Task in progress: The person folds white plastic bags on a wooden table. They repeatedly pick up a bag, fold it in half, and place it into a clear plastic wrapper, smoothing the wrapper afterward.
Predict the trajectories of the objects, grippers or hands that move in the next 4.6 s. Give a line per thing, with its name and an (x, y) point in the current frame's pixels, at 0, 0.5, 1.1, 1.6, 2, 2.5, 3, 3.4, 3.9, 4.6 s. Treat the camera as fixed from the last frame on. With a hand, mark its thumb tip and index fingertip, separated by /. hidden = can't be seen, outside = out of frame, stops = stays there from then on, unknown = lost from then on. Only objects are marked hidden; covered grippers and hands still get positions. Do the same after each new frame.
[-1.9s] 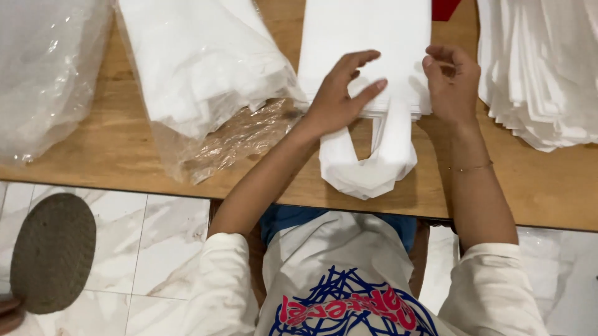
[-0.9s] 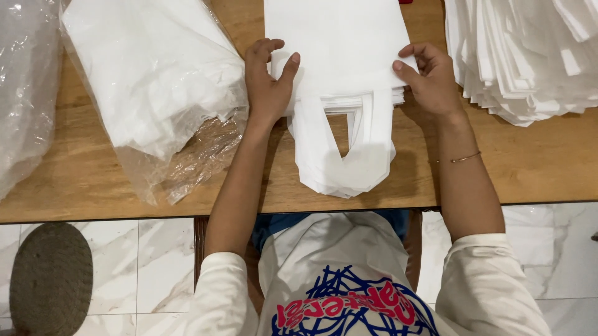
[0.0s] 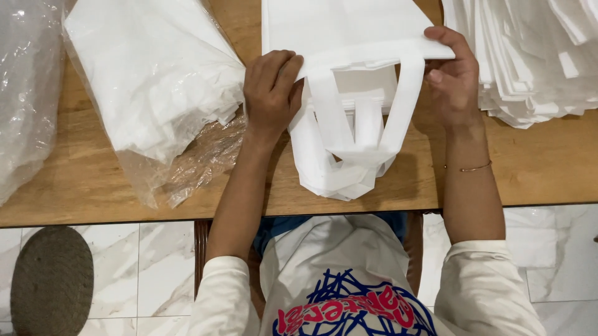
white bag with handles: (353, 30) (352, 35) (334, 39) (330, 49) (390, 32) (336, 54) (332, 51) (311, 43) (307, 40) (329, 56)
left hand: (298, 70)/(298, 59) (292, 74)/(296, 79) (310, 83)/(296, 102) (305, 106)/(321, 114) (367, 112)/(385, 105) (343, 105)/(361, 101) (349, 100)/(353, 105) (368, 76)/(373, 84) (343, 66)/(351, 74) (342, 57)/(343, 70)
right hand: (427, 76)/(428, 35) (406, 72)/(429, 56) (402, 64)/(418, 76) (409, 97)/(400, 79) (409, 70)/(434, 45) (424, 53)/(437, 43) (409, 73)/(419, 51) (375, 113)/(378, 79) (396, 84)/(397, 79) (440, 75)/(434, 74)

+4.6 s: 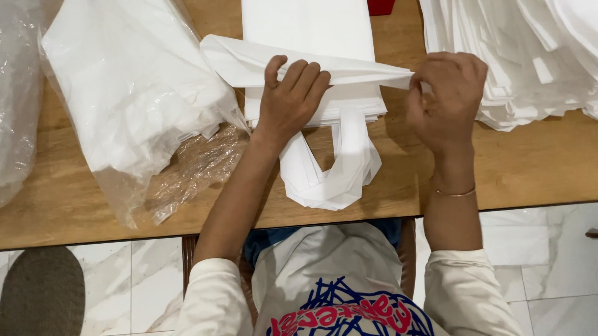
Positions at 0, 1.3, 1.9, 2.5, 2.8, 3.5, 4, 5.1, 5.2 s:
white bag with handles: (304, 67) (334, 85) (294, 49) (226, 91) (244, 113) (216, 182) (185, 144) (187, 169) (193, 167)
clear plastic wrapper holding white bags: (138, 103) (138, 103) (138, 103) (138, 103) (138, 103) (132, 109) (126, 114) (149, 104) (152, 105)
left hand: (319, 66)/(321, 79) (330, 82)/(329, 86) (258, 43)/(277, 53) (156, 65)/(123, 40) (198, 176)/(208, 161) unknown
right hand: (418, 82)/(411, 81) (372, 89)/(366, 87) (397, 85)/(393, 68) (217, 92)/(191, 61) (234, 120)/(209, 77) (256, 220)/(218, 159) (166, 148)/(166, 137) (233, 243)/(188, 200) (256, 247)/(189, 237)

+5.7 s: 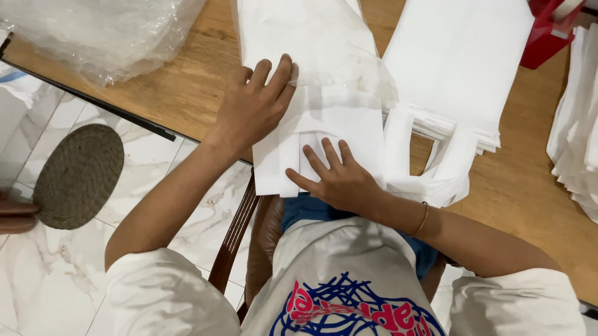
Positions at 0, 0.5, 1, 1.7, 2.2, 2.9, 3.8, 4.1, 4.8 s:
white bag with handles: (316, 112) (303, 47) (299, 31) (299, 33) (315, 31) stops
white bag with handles: (456, 58) (456, 58) (456, 58) (456, 58) (456, 58) (456, 58) (480, 55) (499, 57) (500, 65)
left hand: (279, 82)/(290, 65) (314, 113)/(297, 76) (301, 103)/(302, 91) (319, 126)/(327, 87) (409, 165)/(421, 129) (431, 93)/(417, 67) (440, 75)/(441, 61) (431, 70)/(446, 60) (453, 87)/(451, 70)
right hand: (303, 177)/(286, 170) (309, 112)/(312, 111) (296, 95)/(287, 69) (345, 100)/(316, 59) (443, 114)/(443, 98) (486, 121)/(500, 113) (533, 118)/(545, 102) (547, 123)/(573, 100) (546, 119)/(563, 121)

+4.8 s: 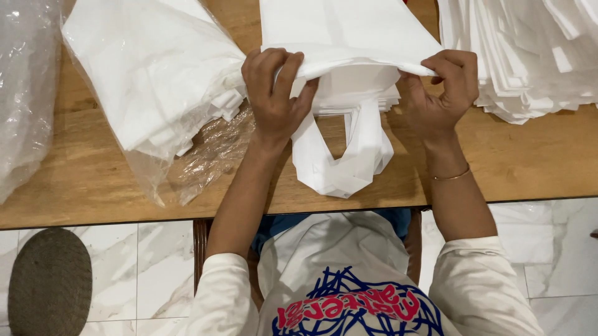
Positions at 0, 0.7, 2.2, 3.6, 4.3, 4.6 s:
white bag with handles: (344, 33) (387, 41) (300, 39) (336, 33) (319, 25) (305, 68)
left hand: (313, 72)/(298, 59) (348, 90)/(343, 87) (365, 92)/(384, 38) (331, 21)/(340, 43) (292, 28)/(260, 29) unknown
right hand: (412, 64)/(422, 63) (423, 56)/(430, 50) (383, 85)/(373, 69) (415, 44)/(406, 44) (368, 52)/(385, 44) (320, 62)/(335, 50)

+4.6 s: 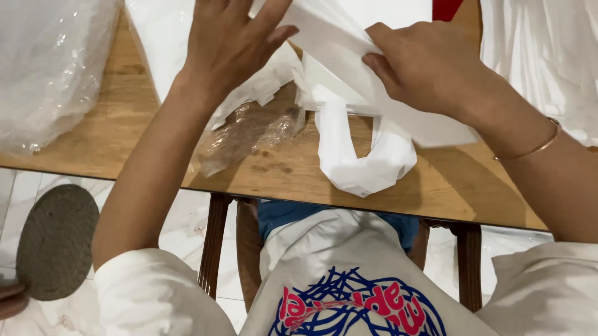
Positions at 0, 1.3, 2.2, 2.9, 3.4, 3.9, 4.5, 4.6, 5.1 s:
white bag with handles: (355, 61) (248, 100) (240, 110) (255, 106) (240, 110) (234, 97) (205, 61) (206, 58) (208, 55)
clear plastic wrapper holding white bags: (229, 79) (195, 75) (207, 70) (223, 64) (216, 69) (213, 70) (214, 77) stops
right hand: (372, 57)/(388, 46) (238, 75)/(241, 84) (262, 62)/(247, 34) (266, 91)/(260, 65) (251, 104)/(247, 76) (262, 131)/(245, 117) (239, 97)/(228, 54) (252, 115)/(227, 51) (242, 97)/(231, 58)

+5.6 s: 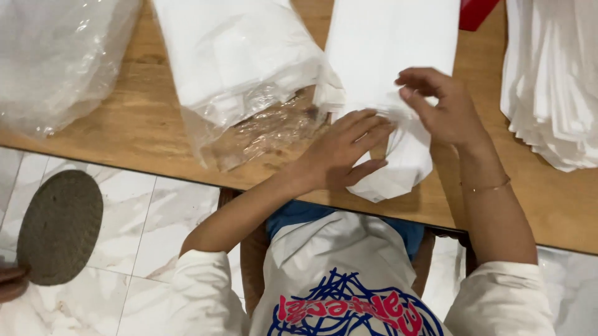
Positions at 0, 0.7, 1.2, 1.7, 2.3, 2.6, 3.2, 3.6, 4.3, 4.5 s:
white bag with handles: (392, 47) (392, 47) (399, 56) (402, 56) (424, 38) (436, 38) (407, 48) (461, 52) (406, 67) (406, 63)
left hand: (383, 159)/(391, 125) (382, 81)/(364, 57) (377, 63)/(366, 49) (371, 51)/(365, 44) (389, 64)/(378, 32) (401, 75)/(376, 35) (371, 72)/(381, 66) (434, 112)/(452, 98) (394, 114)/(420, 109) (397, 125)/(418, 108)
right hand: (399, 95)/(396, 76) (436, 97)/(448, 86) (454, 85)/(465, 76) (452, 91)/(463, 72) (505, 72)/(499, 54) (473, 97)/(516, 56) (465, 89)/(466, 73) (472, 80)/(489, 65) (485, 77)/(503, 61) (480, 76)/(508, 48)

